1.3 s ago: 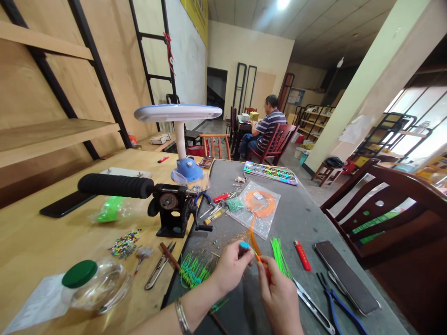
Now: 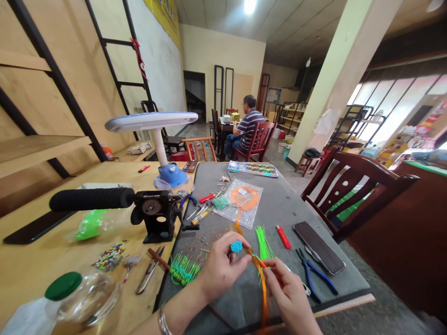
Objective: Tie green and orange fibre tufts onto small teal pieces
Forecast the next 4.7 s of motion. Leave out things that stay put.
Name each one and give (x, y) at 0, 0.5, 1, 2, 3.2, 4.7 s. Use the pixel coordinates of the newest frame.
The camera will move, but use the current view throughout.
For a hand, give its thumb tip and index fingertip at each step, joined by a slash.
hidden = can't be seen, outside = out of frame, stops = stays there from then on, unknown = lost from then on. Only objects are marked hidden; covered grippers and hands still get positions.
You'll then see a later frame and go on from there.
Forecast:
small dark tool with teal top: (236, 248) (250, 271) (243, 265) (238, 255) (235, 249) (249, 267)
orange pointed tool: (261, 263) (274, 288) (265, 282) (286, 256) stops
blue-handled pliers: (312, 271) (312, 271) (312, 271) (309, 267) (262, 274) (306, 275)
single green fibre piece: (249, 252) (260, 278) (257, 276) hidden hidden hidden
left hand: (251, 257)/(251, 250) (261, 281)/(265, 281) (256, 274)/(256, 279) (252, 263)/(250, 271) (251, 257)/(249, 265) (261, 274)/(263, 277)
right hand: (264, 269)/(259, 270) (267, 287)/(262, 292) (267, 285)/(260, 291) (312, 283)/(313, 268) (272, 291)/(263, 270) (300, 280)/(300, 269)

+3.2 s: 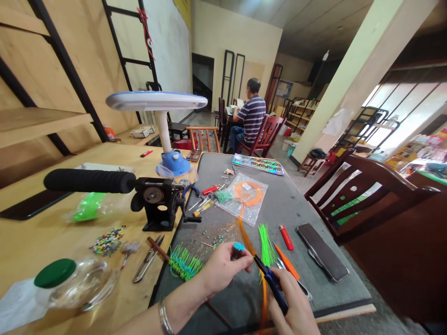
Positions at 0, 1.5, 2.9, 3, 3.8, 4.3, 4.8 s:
small dark tool with teal top: (239, 248) (252, 267) (250, 271) (248, 270) (245, 264) (247, 265) (245, 260)
blue-handled pliers: (271, 281) (324, 291) (353, 297) stops
silver thread snips: (302, 288) (302, 288) (301, 269) (304, 268) (264, 284) (266, 283) (289, 274)
left hand: (255, 258)/(252, 266) (264, 276)/(266, 279) (268, 279)/(260, 285) (267, 278)/(260, 284) (263, 271)/(257, 276) (264, 273)/(258, 277) (260, 268)/(257, 275)
right hand: (274, 293)/(266, 271) (303, 285)/(303, 272) (299, 270)/(295, 268) (303, 270)/(298, 268) (262, 285)/(255, 283) (264, 282)/(259, 296) (284, 275)/(283, 273)

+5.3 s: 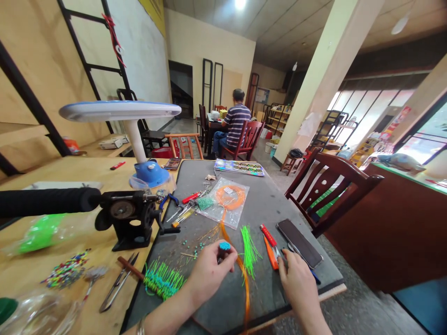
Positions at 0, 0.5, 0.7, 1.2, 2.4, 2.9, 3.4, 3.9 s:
small dark tool with teal top: (224, 248) (218, 243) (217, 241) (222, 247) (222, 247) (218, 245) stops
silver thread snips: (279, 255) (281, 268) stops
red lighter: (268, 235) (264, 228) (262, 227) (243, 260) (243, 260) (243, 254) (262, 227) (266, 231)
left hand: (240, 252)/(237, 260) (232, 246)/(230, 253) (230, 243)/(229, 250) (234, 249)/(233, 258) (234, 249)/(234, 258) (232, 246)/(229, 255) (230, 244)/(225, 256) (229, 246)/(227, 243)
right hand: (281, 256)/(280, 251) (264, 228)/(265, 230) (259, 229)/(258, 230) (243, 242)/(238, 266) (241, 243)/(238, 266) (246, 234)/(240, 258) (264, 225)/(263, 230) (243, 252)/(239, 237)

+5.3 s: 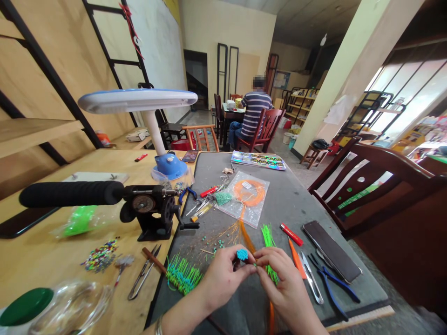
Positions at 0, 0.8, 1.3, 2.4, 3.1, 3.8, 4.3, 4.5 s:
small dark tool with teal top: (242, 255) (241, 262) (239, 267) (216, 307) (215, 311) (220, 322) (205, 319) (217, 299)
single green fibre piece: (256, 265) (254, 274) (255, 283) (238, 327) (233, 317) (234, 317) hidden hidden
left hand: (258, 268)/(255, 267) (252, 279)/(253, 278) (255, 282)/(253, 285) (215, 309)/(216, 318) (213, 312)/(213, 319) (222, 330)/(226, 323) (195, 322)/(208, 321) (220, 303)/(229, 304)
right hand: (260, 268)/(256, 272) (263, 279)/(259, 281) (260, 284)/(254, 279) (249, 318)/(240, 327) (245, 307)/(231, 302) (242, 334)/outside outside outside

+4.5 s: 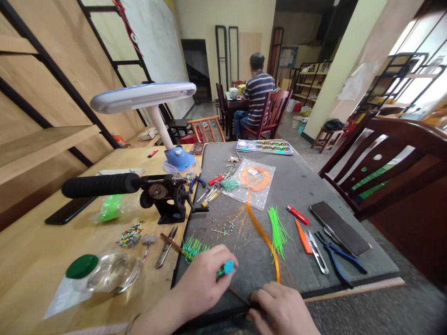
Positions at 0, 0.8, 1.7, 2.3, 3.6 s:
small dark tool with teal top: (228, 268) (265, 252) (255, 276) (254, 237) (235, 217)
red lighter: (298, 215) (298, 215) (298, 215) (298, 215) (286, 224)
single green fibre piece: hidden hidden hidden (274, 244) (249, 216)
left hand: (230, 271)/(238, 272) (261, 256)/(263, 260) (258, 288)/(264, 293) (276, 247)/(272, 249) (252, 218)/(247, 220)
right hand: (258, 306)/(255, 308) (291, 281)/(288, 288) (277, 234)/(276, 239) (274, 235)/(278, 243) (296, 226)/(284, 219)

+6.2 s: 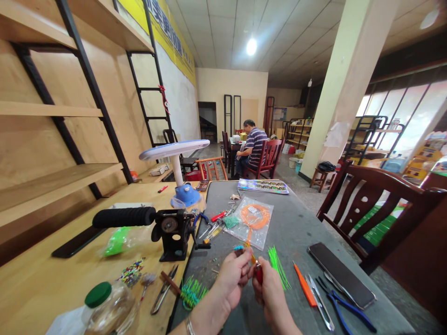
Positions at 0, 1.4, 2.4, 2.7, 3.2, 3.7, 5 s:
small dark tool with teal top: (239, 249) (239, 265) (215, 282) (227, 267) (245, 265) (244, 267) (236, 260)
red lighter: (258, 273) (293, 254) stops
single green fibre piece: (251, 250) (251, 270) (230, 276) (239, 257) (256, 258) (256, 262) (244, 254)
left hand: (255, 249)/(249, 257) (257, 272)/(248, 279) (232, 289)/(228, 296) (243, 269)/(242, 276) (264, 269)/(259, 276) (262, 273)/(259, 280) (245, 259)/(247, 267)
right hand: (260, 255)/(256, 280) (250, 260)/(254, 271) (251, 306)/(249, 315) (262, 267)/(263, 271) (272, 257)/(274, 262) (281, 246)/(282, 250) (242, 269)/(245, 283)

